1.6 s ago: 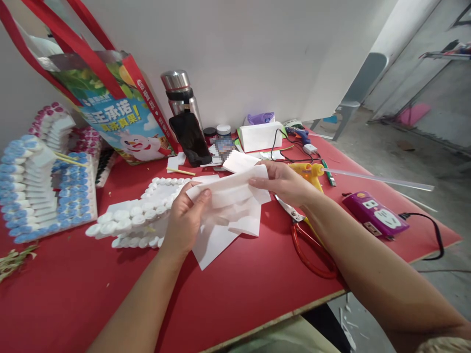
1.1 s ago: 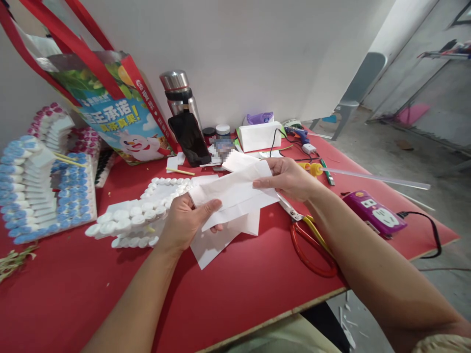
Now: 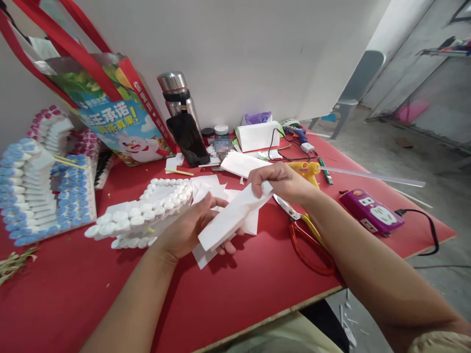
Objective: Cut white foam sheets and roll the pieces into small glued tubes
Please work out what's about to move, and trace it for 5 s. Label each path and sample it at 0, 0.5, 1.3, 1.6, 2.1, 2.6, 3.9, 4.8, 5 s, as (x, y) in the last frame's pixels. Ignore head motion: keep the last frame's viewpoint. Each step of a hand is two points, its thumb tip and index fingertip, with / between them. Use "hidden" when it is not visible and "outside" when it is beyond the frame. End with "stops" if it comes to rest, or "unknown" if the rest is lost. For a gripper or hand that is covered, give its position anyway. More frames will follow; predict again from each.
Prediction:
red and yellow scissors: (299, 223) (299, 223) (299, 223) (299, 223) (299, 223) (299, 223) (288, 234) (273, 230) (274, 230)
white foam sheet: (234, 215) (234, 221) (238, 202) (238, 194) (235, 197) (230, 196) (235, 197) (237, 200) (237, 201)
left hand: (212, 193)/(232, 210) (241, 224)/(246, 238) (243, 229)/(250, 208) (234, 205)/(239, 199) (231, 202)/(238, 199) (234, 208)/(233, 210) (237, 209)/(239, 210) (240, 214)/(241, 215) (240, 214)/(241, 215)
right hand: (260, 192)/(261, 197) (257, 188)/(256, 191) (242, 181)/(248, 184) (244, 177)/(246, 174) (244, 181)/(252, 176) (260, 164)/(264, 162) (291, 264)/(281, 236) (272, 255)/(270, 234) (271, 251)/(271, 232)

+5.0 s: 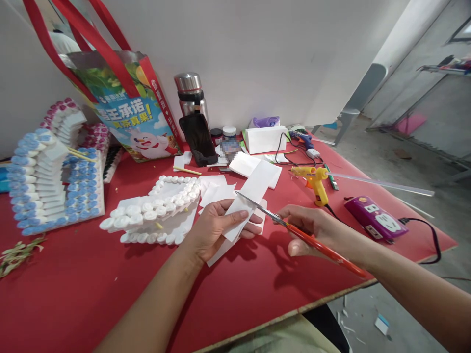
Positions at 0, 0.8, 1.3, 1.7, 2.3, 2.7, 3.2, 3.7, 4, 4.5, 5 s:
red and yellow scissors: (291, 228) (305, 225) stops
white foam sheet: (249, 200) (224, 200) (232, 199) (232, 199) (232, 199) (232, 199) (232, 199) hidden hidden hidden hidden
white foam sheet: (246, 167) (246, 167) (246, 167) (246, 167) (260, 164) (254, 163) (264, 152) (238, 181) (240, 195) (246, 190) (253, 187)
left hand: (254, 213)/(253, 214) (233, 192)/(228, 181) (236, 200)/(228, 172) (238, 204)/(237, 183) (239, 204)/(243, 186) (239, 205)/(244, 189) (242, 205)/(245, 190) (221, 186)/(227, 183) (218, 190)/(226, 188) (223, 190)/(223, 185) (220, 191)/(222, 181)
right hand: (284, 249)/(281, 232) (300, 232)/(304, 224) (298, 222)/(308, 221) (265, 179)/(265, 177) (269, 172)/(268, 174) (259, 180)/(261, 174) (274, 157)/(274, 160) (248, 200)/(241, 204) (258, 165)/(251, 181) (258, 186)/(250, 178) (267, 177)/(257, 167)

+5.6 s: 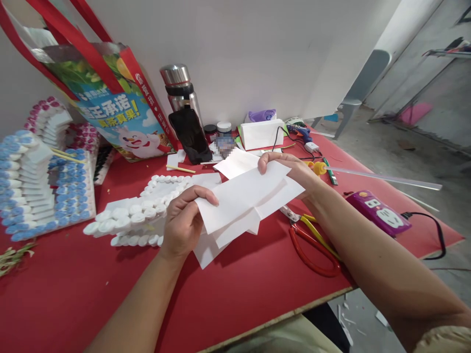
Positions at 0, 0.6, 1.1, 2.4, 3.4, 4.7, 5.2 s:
red and yellow scissors: (300, 225) (300, 225) (300, 225) (300, 225) (300, 225) (300, 225) (310, 222)
white foam sheet: (247, 199) (240, 198) (230, 188) (245, 194) (242, 212) (235, 188) (228, 183)
left hand: (206, 204)/(214, 205) (223, 197)/(215, 181) (212, 186)/(212, 182) (214, 210)/(222, 207) (254, 222)/(252, 232) (234, 198)/(242, 205) (229, 194)/(238, 201)
right hand: (265, 165)/(264, 171) (258, 181)/(253, 165) (257, 177)/(247, 167) (276, 182)/(269, 183) (254, 175)/(244, 167) (271, 182)/(271, 172) (321, 236)/(305, 219)

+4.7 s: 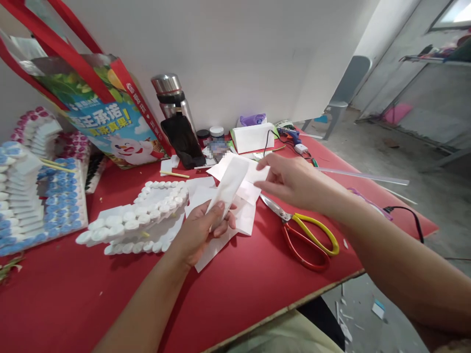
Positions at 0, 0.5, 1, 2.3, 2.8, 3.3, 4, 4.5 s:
red and yellow scissors: (293, 223) (301, 221) (278, 216) (261, 214) (268, 213) (303, 215) (295, 221) (295, 221)
white foam sheet: (227, 191) (221, 187) (209, 180) (225, 188) (210, 205) (218, 196) hidden hidden
white foam sheet: (251, 178) (251, 178) (251, 178) (251, 178) (251, 178) (251, 178) (243, 172) (253, 167)
left hand: (226, 201)/(235, 207) (221, 197)/(231, 204) (212, 194)/(220, 196) (225, 201)/(228, 213) (220, 197)/(225, 200) (222, 204)/(214, 174) (229, 208)/(231, 188) (226, 202)/(223, 185)
right hand: (261, 184)/(261, 175) (312, 233)/(297, 218) (278, 243)/(265, 217) (255, 235)/(253, 220) (260, 229)/(267, 218) (301, 217)/(310, 218) (249, 193)/(251, 193) (267, 157)/(268, 165)

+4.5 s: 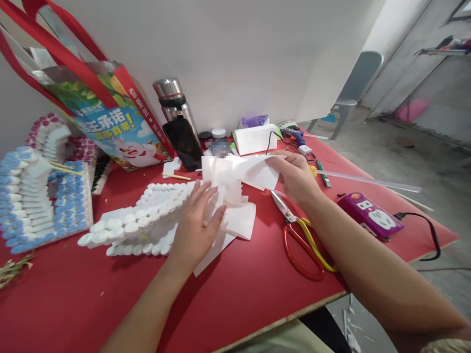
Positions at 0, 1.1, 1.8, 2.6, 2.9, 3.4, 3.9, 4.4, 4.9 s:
white foam sheet: (249, 173) (227, 196) (229, 197) (234, 211) (230, 206) (224, 192) (229, 195) (233, 203) (236, 226)
left hand: (224, 207)/(221, 189) (214, 194)/(212, 188) (210, 195)/(209, 186) (191, 197)/(206, 204) (215, 200)/(205, 193) (209, 190)/(208, 191) (217, 197)/(214, 193) (212, 207)/(216, 205) (228, 207)/(233, 216)
right hand: (266, 161)/(267, 168) (244, 187)/(238, 181) (253, 180)/(246, 171) (263, 179)/(257, 184) (250, 188)/(249, 179) (246, 182)/(245, 178) (254, 185)/(249, 180) (264, 187)/(263, 187) (270, 199)/(260, 210)

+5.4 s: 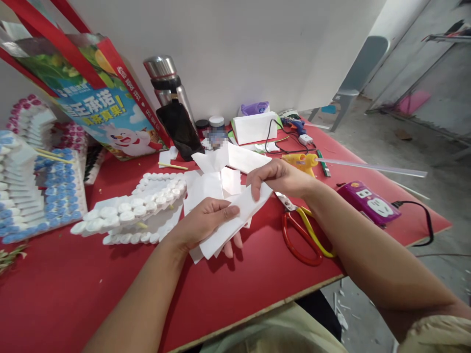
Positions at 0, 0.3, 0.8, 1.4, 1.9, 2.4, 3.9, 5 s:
red and yellow scissors: (295, 215) (295, 215) (295, 215) (295, 215) (297, 212) (287, 211) (278, 214) (286, 214)
white foam sheet: (235, 218) (233, 209) (242, 189) (237, 187) (225, 178) (213, 166) (229, 196) (225, 186)
left hand: (242, 208)/(245, 226) (239, 202)/(241, 217) (243, 208)/(245, 204) (239, 199)/(244, 201) (230, 198)/(237, 192) (220, 181)/(228, 189) (238, 197)/(247, 208) (235, 206)/(239, 197)
right hand: (264, 191)/(258, 199) (250, 163)/(243, 168) (248, 169)/(253, 170) (256, 158)/(260, 166) (307, 229)/(296, 209) (286, 236)/(278, 214) (266, 230)/(267, 217) (254, 169)/(258, 161)

